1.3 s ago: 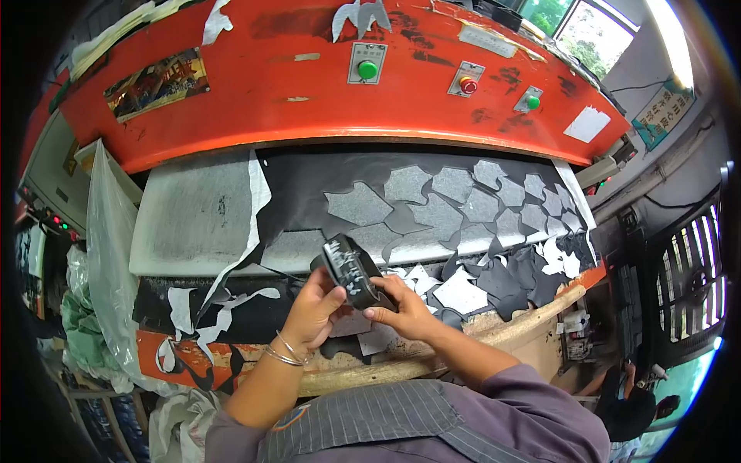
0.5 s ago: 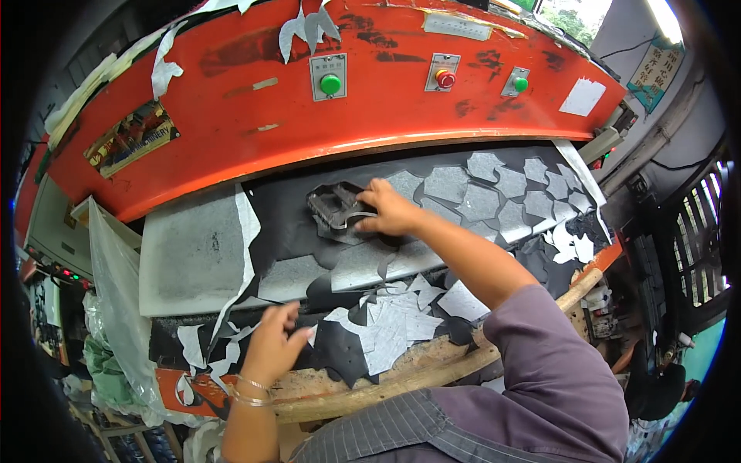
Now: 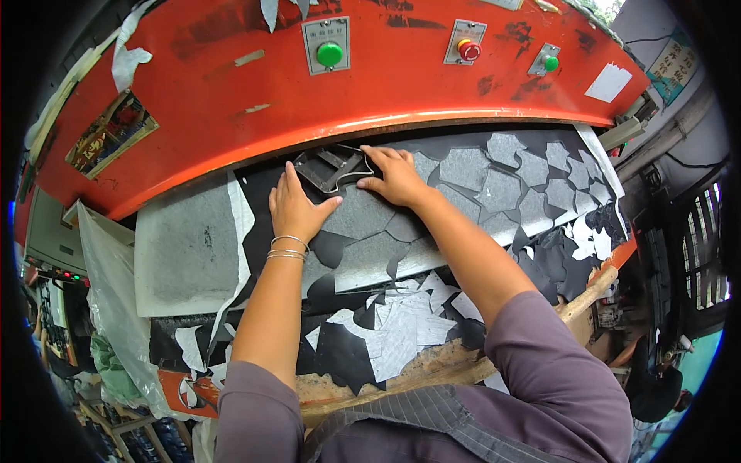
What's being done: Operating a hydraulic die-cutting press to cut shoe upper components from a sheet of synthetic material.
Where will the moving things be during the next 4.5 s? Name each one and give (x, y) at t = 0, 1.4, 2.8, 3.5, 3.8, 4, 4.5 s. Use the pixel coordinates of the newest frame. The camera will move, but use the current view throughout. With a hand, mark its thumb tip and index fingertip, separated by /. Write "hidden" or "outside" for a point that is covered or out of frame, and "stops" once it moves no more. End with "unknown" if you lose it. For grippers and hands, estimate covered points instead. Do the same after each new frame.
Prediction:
metal cutting die: (332, 167) hidden (361, 263) (293, 336) (295, 241) (289, 243) (295, 240)
left hand: (335, 205)/(286, 165) (359, 406)/(351, 406) (353, 313)/(324, 270) (270, 356)/(277, 351) (219, 338)/(197, 321) (248, 283)/(233, 260) (264, 269)/(255, 239)
right hand: (361, 186)/(366, 147) (563, 215)/(567, 185) (382, 308)/(370, 273) (320, 365)/(308, 340) (309, 271)/(307, 247) (309, 271)/(298, 231) (323, 276)/(325, 247)

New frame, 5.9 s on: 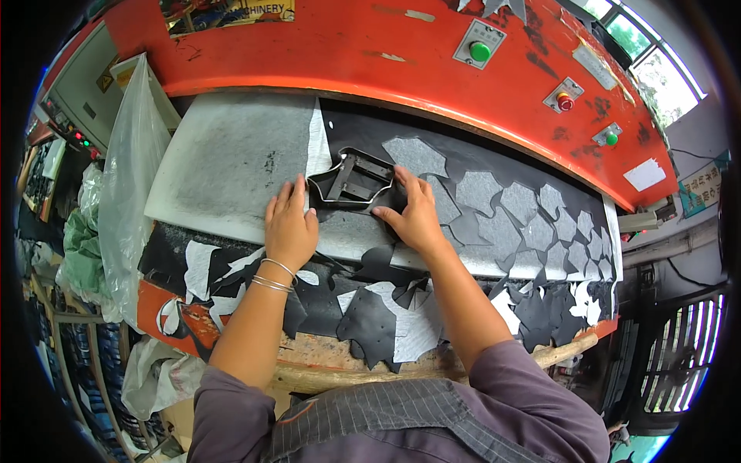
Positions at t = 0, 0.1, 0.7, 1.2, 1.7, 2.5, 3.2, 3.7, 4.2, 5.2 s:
metal cutting die: (353, 181) (351, 179) (357, 179) (357, 177) hidden hidden (350, 200) (361, 268) (362, 294) (438, 188)
left hand: (311, 211)/(300, 178) (308, 211)/(299, 177) (314, 212)/(308, 180) (312, 211)/(306, 177) (576, 225)/(561, 221) (355, 361)/(345, 357) (326, 249)/(318, 214) (350, 260)/(361, 241) (360, 297)/(375, 272) (298, 312)/(279, 265)
right hand: (377, 213)/(393, 175) (374, 212)/(397, 169) (370, 216)/(400, 161) (374, 211)/(422, 155) (657, 208)/(651, 215) (367, 329)/(373, 273) (350, 230)/(352, 180) (362, 271)/(358, 219) (372, 263)/(350, 243) (450, 231)/(465, 226)

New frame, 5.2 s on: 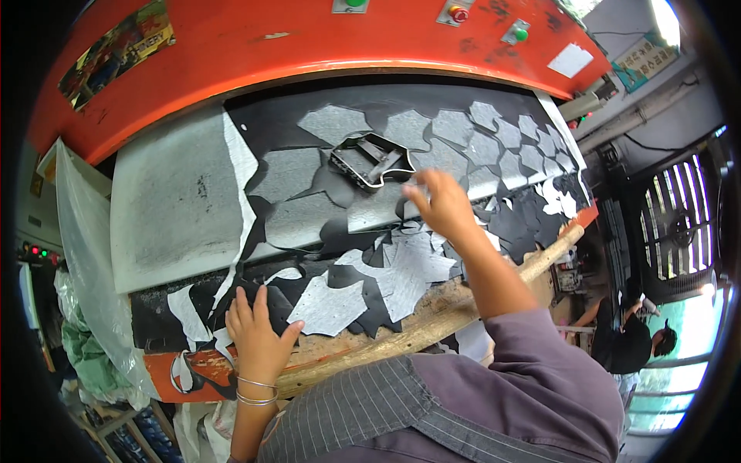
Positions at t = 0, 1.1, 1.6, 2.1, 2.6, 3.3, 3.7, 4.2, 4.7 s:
stack of cut shoe pieces: (328, 304) (390, 298) (464, 240) (476, 232) (482, 233) (489, 225) (487, 227) stops
bunch of grey and black cut pieces: (557, 199) (557, 199) (557, 199) (549, 196) (575, 194) (568, 168) (563, 179) (543, 194) (561, 152)
left hand: (296, 326)/(259, 290) (404, 328)/(378, 280) (264, 302)/(257, 301) (458, 249)/(435, 239) (467, 239)/(434, 224) (469, 238)/(442, 214) (466, 244)/(443, 219) (468, 251)/(449, 227) (470, 248)/(453, 226)
right hand: (405, 191)/(418, 180) (402, 305)/(406, 258) (483, 247)/(478, 208) (557, 200)/(571, 199) (582, 195)/(579, 192) (575, 151)/(578, 149) (573, 176)/(565, 178) (546, 202)/(546, 195) (559, 157)/(556, 159)

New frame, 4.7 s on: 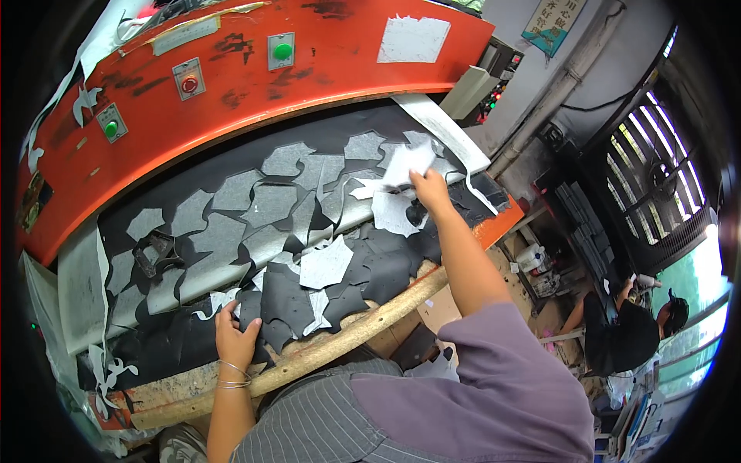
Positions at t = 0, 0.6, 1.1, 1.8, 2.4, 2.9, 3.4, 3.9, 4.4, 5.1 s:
stack of cut shoe pieces: (285, 301) (285, 304) (284, 301) (294, 304) (275, 322) (259, 331) (196, 379) (214, 375) (216, 373) (175, 431)
bunch of grey and black cut pieces: (408, 164) (414, 214) (420, 204) (318, 287) (386, 283) (317, 308) (323, 328) (206, 383) hidden hidden
left hand: (257, 323)/(234, 303) (255, 326)/(234, 306) (254, 321)/(235, 303) (277, 305)/(256, 288) (263, 332)/(245, 307) (251, 344)/(231, 321) (196, 401)/(156, 373) (208, 397)/(170, 378) (212, 365)/(204, 354) (167, 435)/(166, 423)
right hand: (407, 172)/(411, 175) (431, 210)/(428, 210) (428, 194)/(430, 187) (329, 270)/(332, 268) (407, 289)/(393, 264) (341, 307)/(346, 295) (356, 326)/(353, 302) (231, 368)/(226, 348) (232, 370)/(206, 319) (292, 350)/(277, 311)

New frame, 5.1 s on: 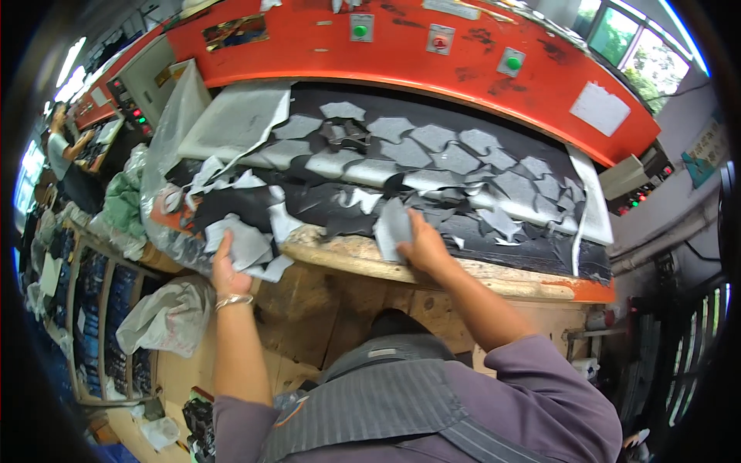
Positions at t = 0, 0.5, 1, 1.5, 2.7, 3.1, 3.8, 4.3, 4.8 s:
black synthetic sheet: (434, 162) (434, 162) (434, 162) (434, 162) (421, 165) (430, 122) (406, 153) (394, 153) (386, 153)
stack of cut shoe pieces: (241, 231) (350, 239) (275, 397) hidden hidden hidden hidden hidden hidden
small white cut piece: hidden hidden hidden hidden (462, 236) (252, 336) hidden hidden hidden
left hand: (225, 232)/(232, 226) (307, 255)/(314, 247) (280, 428)/(271, 412) outside (442, 247)/(446, 240) (253, 356)/(258, 353) (203, 300)/(203, 298) (284, 125)/(261, 130) (265, 145)/(248, 146)
right hand: (399, 245)/(411, 209) (390, 228)/(377, 217) (357, 150)/(341, 118) (351, 183)/(349, 155) (477, 166)/(483, 158) (502, 131)/(510, 123) (465, 136)/(463, 130) (451, 166)/(453, 156) (449, 193)/(450, 176)

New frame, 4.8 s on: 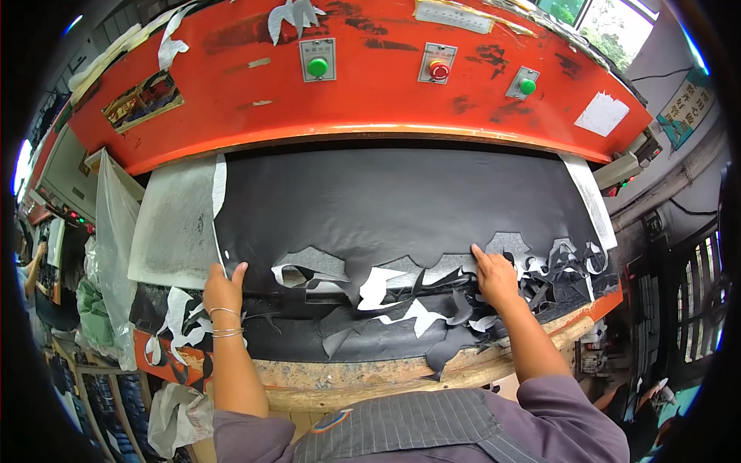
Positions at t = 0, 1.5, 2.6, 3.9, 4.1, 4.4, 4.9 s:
metal cutting die: hidden (577, 289) (583, 209) (588, 200) (595, 202) (583, 205) (589, 206)
black synthetic sheet: (388, 226) (481, 190) stops
left hand: (239, 265)/(217, 267) (561, 239)/(558, 214) (559, 241)/(557, 222) (567, 217)/(563, 188) (568, 225)/(565, 197) (564, 226)/(560, 203) (563, 219)/(559, 195)
right hand: (480, 269)/(477, 249) (579, 282)/(570, 270) (568, 198)/(564, 196) (582, 228)/(584, 207) (589, 216)/(589, 205) (581, 211)/(580, 201) (589, 228)/(596, 206)

